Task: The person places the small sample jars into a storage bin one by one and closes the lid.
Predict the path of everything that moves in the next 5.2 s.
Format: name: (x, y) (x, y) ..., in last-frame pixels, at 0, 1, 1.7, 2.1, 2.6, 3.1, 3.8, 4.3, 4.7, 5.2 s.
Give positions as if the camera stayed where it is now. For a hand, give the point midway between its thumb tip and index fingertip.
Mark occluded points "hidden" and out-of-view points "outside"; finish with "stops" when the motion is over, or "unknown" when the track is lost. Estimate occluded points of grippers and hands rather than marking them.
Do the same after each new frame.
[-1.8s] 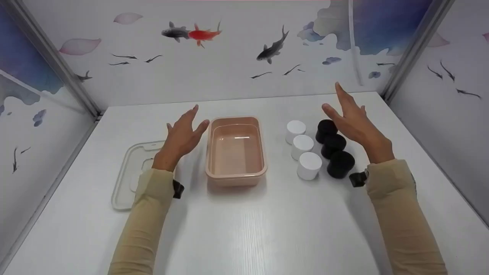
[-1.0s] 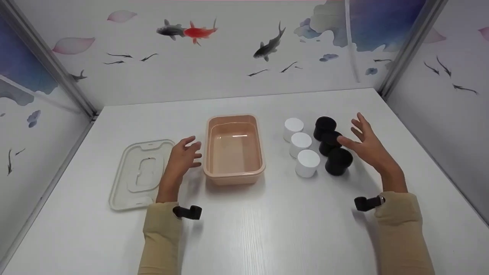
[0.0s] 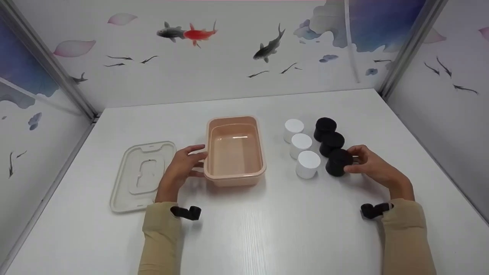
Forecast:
black sample jar: (338, 162) (339, 164) (342, 160) (339, 149) (329, 134) (310, 131) (280, 122) (258, 118) (240, 119) (228, 117)
right hand: (349, 161) (346, 161) (348, 157) (345, 145) (334, 129) (316, 127) (283, 118) (262, 115) (243, 114) (230, 114)

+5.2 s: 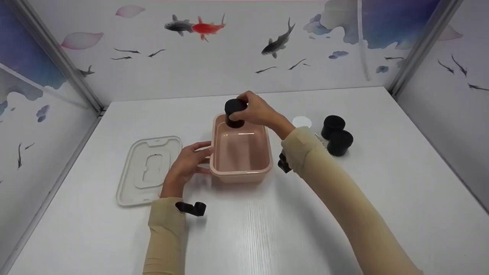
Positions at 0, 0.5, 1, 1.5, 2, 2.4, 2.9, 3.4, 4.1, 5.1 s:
black sample jar: (235, 113) (231, 115) (225, 122) (226, 129) (227, 134) (229, 134) stops
right hand: (238, 110) (234, 112) (229, 120) (232, 127) (232, 132) (235, 136) (235, 123) (240, 117) (285, 121) (342, 118)

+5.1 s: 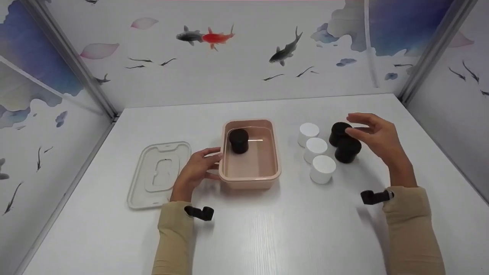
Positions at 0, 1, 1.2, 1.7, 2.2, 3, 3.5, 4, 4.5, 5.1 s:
black sample jar: (348, 150) (347, 150) (348, 150) (347, 149) (347, 140) (326, 128) (308, 131) (288, 131) (270, 128) (252, 128)
right hand: (350, 124) (355, 143) (353, 144) (350, 145) (352, 136) (331, 124) (314, 127) (293, 128) (274, 125) (255, 126)

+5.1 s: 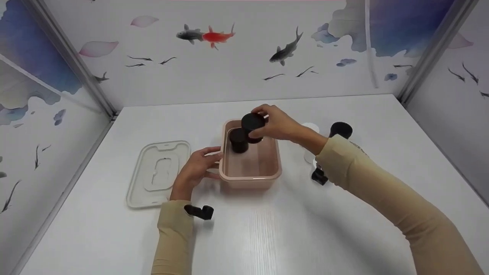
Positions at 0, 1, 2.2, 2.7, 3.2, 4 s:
black sample jar: (253, 128) (235, 143) (237, 154) stops
right hand: (255, 125) (238, 142) (244, 154) (246, 149) (252, 140) (292, 116)

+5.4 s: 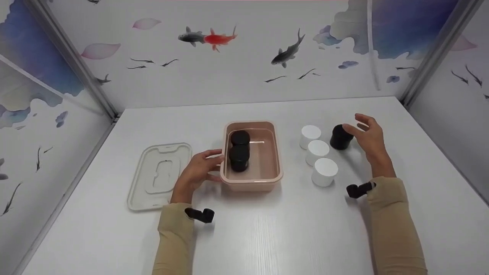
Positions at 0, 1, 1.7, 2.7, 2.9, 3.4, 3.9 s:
black sample jar: (341, 137) (341, 137) (341, 126) (317, 115) (306, 122) (283, 131) (263, 144)
right hand: (352, 120) (343, 133) (344, 122) (320, 112) (310, 118) (287, 129) (266, 143)

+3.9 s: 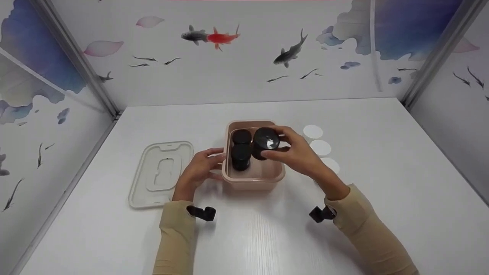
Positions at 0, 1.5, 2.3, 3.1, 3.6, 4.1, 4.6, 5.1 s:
black sample jar: (265, 143) (243, 161) (239, 168) stops
right hand: (268, 142) (247, 160) (243, 169) (245, 168) (268, 148) (306, 146) (333, 154) (341, 158)

